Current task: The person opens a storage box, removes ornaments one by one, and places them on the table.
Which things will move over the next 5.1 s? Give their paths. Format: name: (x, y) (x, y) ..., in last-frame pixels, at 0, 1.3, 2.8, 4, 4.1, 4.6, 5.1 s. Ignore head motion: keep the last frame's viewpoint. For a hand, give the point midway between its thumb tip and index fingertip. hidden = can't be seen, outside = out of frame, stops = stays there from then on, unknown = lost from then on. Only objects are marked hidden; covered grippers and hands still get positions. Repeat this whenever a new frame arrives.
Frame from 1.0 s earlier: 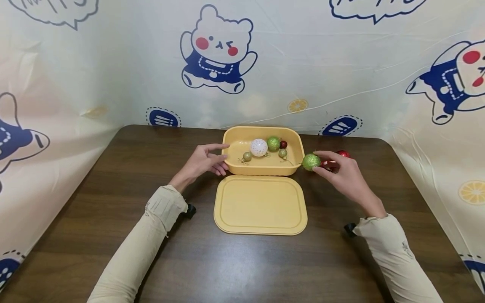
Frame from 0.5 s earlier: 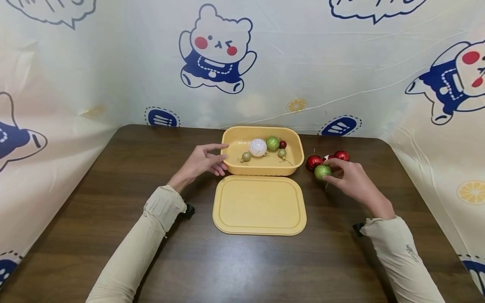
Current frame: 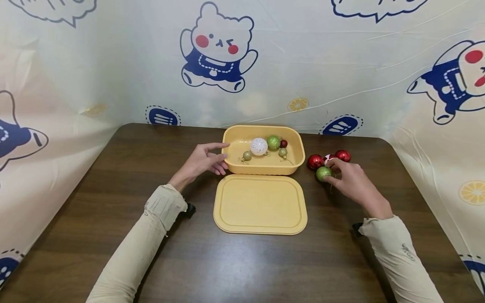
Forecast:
white ball ornament: (259, 146) (259, 146) (258, 152) (260, 150) (260, 150) (265, 144) (273, 146)
right hand: (319, 174) (282, 152) (253, 153) (251, 148) (251, 147) (256, 143) (264, 146)

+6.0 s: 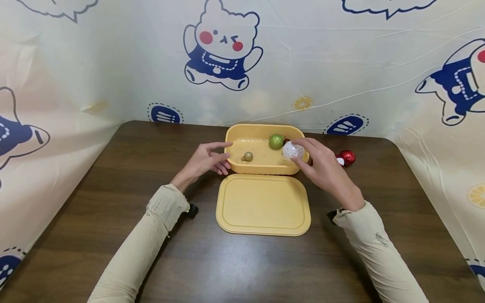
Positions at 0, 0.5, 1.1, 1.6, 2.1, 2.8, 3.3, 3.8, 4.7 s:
white ball ornament: (293, 151) (312, 155) (331, 159) (346, 162) (349, 172) (348, 172) (349, 177) stops
right hand: (285, 152) (304, 157) (326, 159) (340, 161) (342, 169) (341, 169) (342, 164) (341, 158) (282, 152)

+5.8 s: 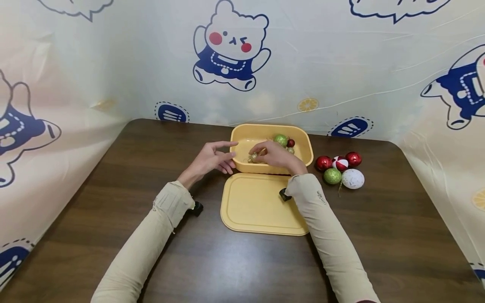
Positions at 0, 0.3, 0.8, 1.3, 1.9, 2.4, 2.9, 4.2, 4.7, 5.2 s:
small gold ball ornament: (254, 157) (256, 157) (257, 152) (259, 148) (272, 149) (287, 151) (305, 153) (358, 161) (358, 165) (354, 167)
right hand: (244, 157) (246, 159) (248, 153) (249, 148) (263, 149) (278, 151) (296, 152) (349, 159) (352, 163) (353, 163)

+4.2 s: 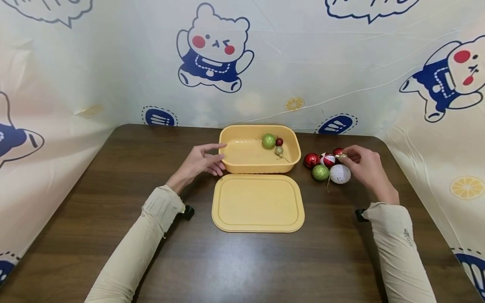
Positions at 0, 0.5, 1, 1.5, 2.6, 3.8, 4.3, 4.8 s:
right hand: (335, 156) (337, 159) (339, 159) (340, 150) (290, 140) (257, 146) stops

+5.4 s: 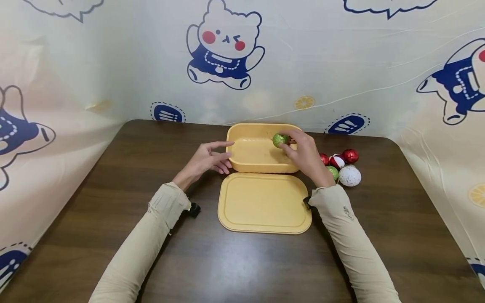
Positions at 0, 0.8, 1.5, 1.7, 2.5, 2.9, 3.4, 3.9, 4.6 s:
green glitter ball ornament: (280, 140) (308, 147) (346, 151) (357, 153) (367, 165) (363, 167) stops
right hand: (272, 140) (302, 147) (341, 151) (352, 152) (363, 163) (360, 164) (363, 161) (356, 146) (296, 136)

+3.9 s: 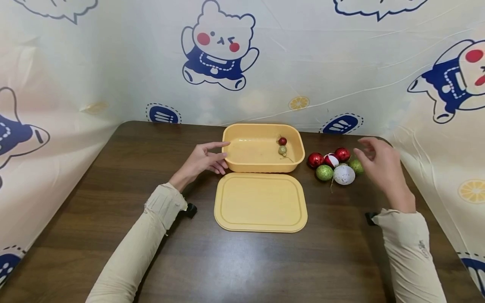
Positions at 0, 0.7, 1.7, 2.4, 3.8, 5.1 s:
small gold ball ornament: (282, 150) (282, 150) (279, 151) (277, 154) (285, 145) (324, 184)
right hand: (350, 145) (291, 136) (268, 148) (266, 153) (273, 145) (313, 180)

